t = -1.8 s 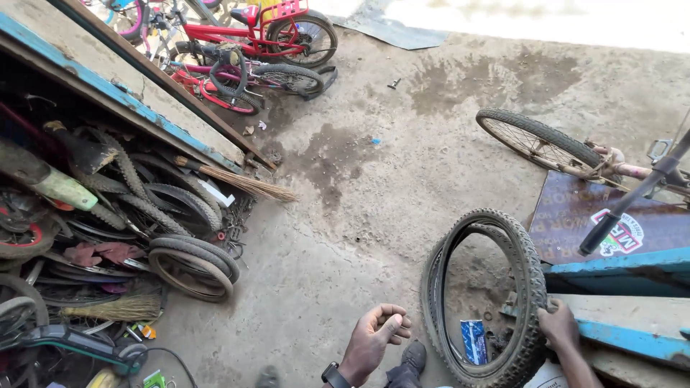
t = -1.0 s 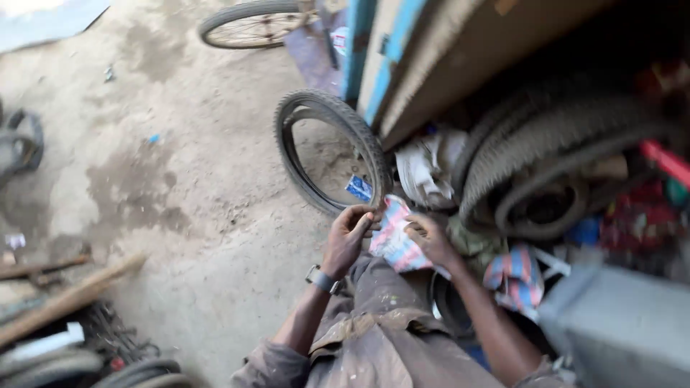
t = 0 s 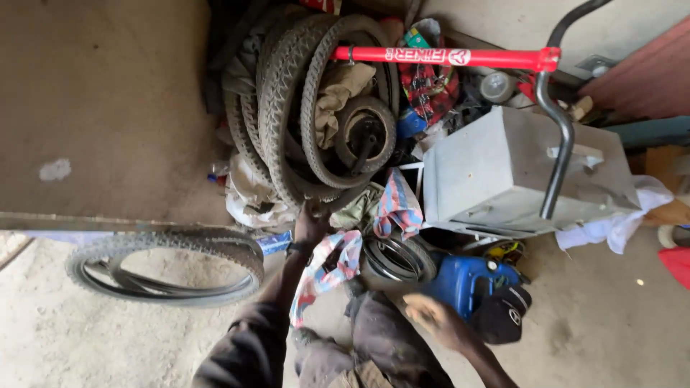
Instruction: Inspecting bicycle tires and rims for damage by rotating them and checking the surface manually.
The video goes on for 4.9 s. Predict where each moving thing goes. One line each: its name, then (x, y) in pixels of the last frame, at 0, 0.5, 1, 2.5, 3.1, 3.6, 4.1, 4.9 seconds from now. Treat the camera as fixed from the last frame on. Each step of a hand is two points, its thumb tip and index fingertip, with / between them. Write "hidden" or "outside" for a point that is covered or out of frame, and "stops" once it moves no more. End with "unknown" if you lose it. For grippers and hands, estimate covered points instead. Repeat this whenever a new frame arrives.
smaller grey knobby bicycle tire: (349, 102) (362, 104) (356, 102) (336, 108) (334, 107) (327, 116) (331, 118) (422, 122)
small tire with black crankset: (364, 135) (364, 135) (364, 135) (383, 139) (384, 177) (372, 193) stops
left hand: (323, 213)/(315, 209) (351, 143)/(340, 142) (337, 148)/(328, 146) (319, 155)/(303, 145) (325, 157)/(313, 153) (314, 168)/(303, 146) (324, 168)/(321, 155) (292, 135)/(286, 126)
right hand: (411, 314)/(404, 302) (474, 306)/(466, 297) (389, 213)/(382, 211) (380, 153)/(378, 151) (388, 181)/(384, 184) (389, 190)/(385, 192) (359, 201)/(357, 199) (443, 134)/(437, 128)

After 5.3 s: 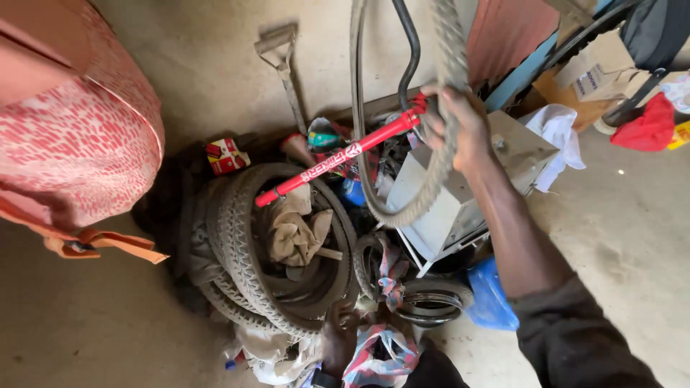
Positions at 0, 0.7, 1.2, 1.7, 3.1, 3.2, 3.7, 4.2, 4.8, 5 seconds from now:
smaller grey knobby bicycle tire: (410, 92) (503, 186) (492, 259) (420, 299) outside outside outside outside stops
large worn bicycle tire with chevron tread: (291, 248) (291, 248) (291, 248) (291, 248) (291, 248) (291, 248) (291, 248) (287, 246) (319, 239) (336, 240)
left hand: (356, 313)/(350, 303) (416, 322)/(419, 314) (438, 327)/(426, 328) outside outside outside outside outside outside outside
right hand: (442, 93)/(423, 93) outside/(686, 205) outside/(678, 313) (589, 311)/(575, 300) outside outside outside (258, 338)/(274, 307) (297, 297)/(305, 293) (309, 283)/(315, 282)

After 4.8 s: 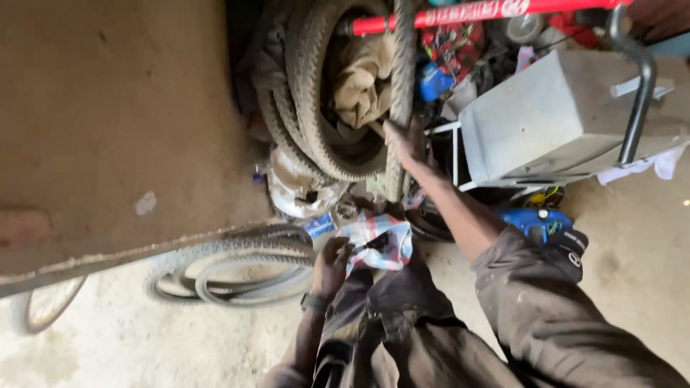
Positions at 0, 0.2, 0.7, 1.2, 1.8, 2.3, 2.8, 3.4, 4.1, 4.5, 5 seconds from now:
large worn bicycle tire with chevron tread: (401, 92) (419, 102) (522, 50) outside outside (632, 58) (601, 134) (576, 157) (563, 230) (551, 275) (567, 339)
left hand: (348, 242)/(348, 238) (365, 245)/(363, 239) (445, 260)/(437, 253) (561, 223)/(521, 192) (532, 230)/(510, 217) (492, 188)/(497, 202) (493, 213)/(478, 219) (492, 245)/(478, 245) (470, 303)/(455, 305) (456, 368)/(444, 365) outside
right hand: (385, 122)/(392, 123) (409, 112)/(414, 114) (602, 113)/(591, 111) outside outside outside outside outside outside outside outside

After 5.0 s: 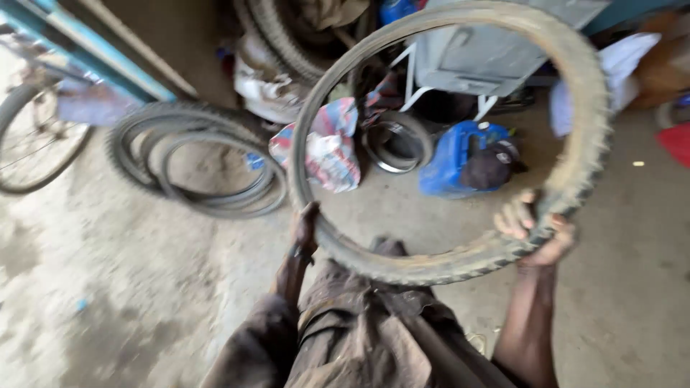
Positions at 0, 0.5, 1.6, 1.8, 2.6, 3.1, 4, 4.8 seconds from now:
large worn bicycle tire with chevron tread: (447, 142) (433, 143) (347, 301) (288, 331) outside outside outside outside
left hand: (316, 204)/(314, 204) (346, 248)/(349, 251) (356, 294)/(347, 265) (280, 322)/(271, 310) outside outside outside outside
right hand: (552, 219)/(526, 202) (586, 248)/(550, 232) (373, 352)/(363, 335) (291, 370)/(287, 349) (65, 387)/outside outside outside outside

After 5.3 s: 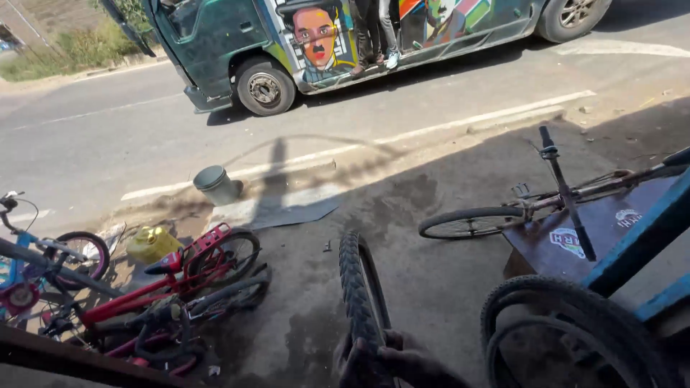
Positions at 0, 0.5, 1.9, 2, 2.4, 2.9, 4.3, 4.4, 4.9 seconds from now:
large worn bicycle tire with chevron tread: (364, 318) (436, 306) (422, 299) (430, 301) (444, 304) (446, 302) (444, 290) (441, 293) (426, 287)
right hand: (390, 335)/(371, 329) (436, 295)/(421, 303) (404, 257)/(404, 270) (415, 250)/(417, 265) (458, 280)/(432, 313) (468, 295)/(448, 303) (497, 278)/(460, 278) (490, 300)/(446, 293) (465, 340)/(450, 336)

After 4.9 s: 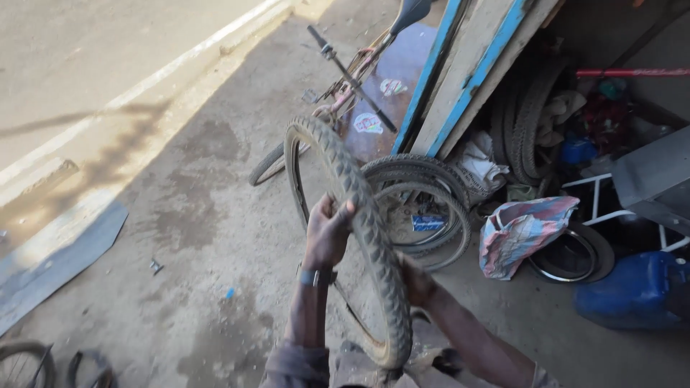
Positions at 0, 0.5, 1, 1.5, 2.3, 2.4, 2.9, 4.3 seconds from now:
large worn bicycle tire with chevron tread: (347, 242) (350, 260) (354, 248) (345, 249) (316, 238) (306, 233) (310, 263) (242, 257)
left hand: (354, 202)/(352, 195) (361, 270)/(344, 243) (395, 305)/(388, 288) (420, 287)/(402, 285) (366, 306)/(341, 298) (337, 308)/(324, 312) (252, 360)/(251, 335) outside/(165, 381)
right hand: (393, 256)/(379, 262) (350, 204)/(332, 217) (339, 188)/(342, 210) (371, 175)/(357, 187) (311, 197)/(301, 207) (297, 208)/(289, 217) (423, 209)/(430, 222) (391, 189)/(377, 193)

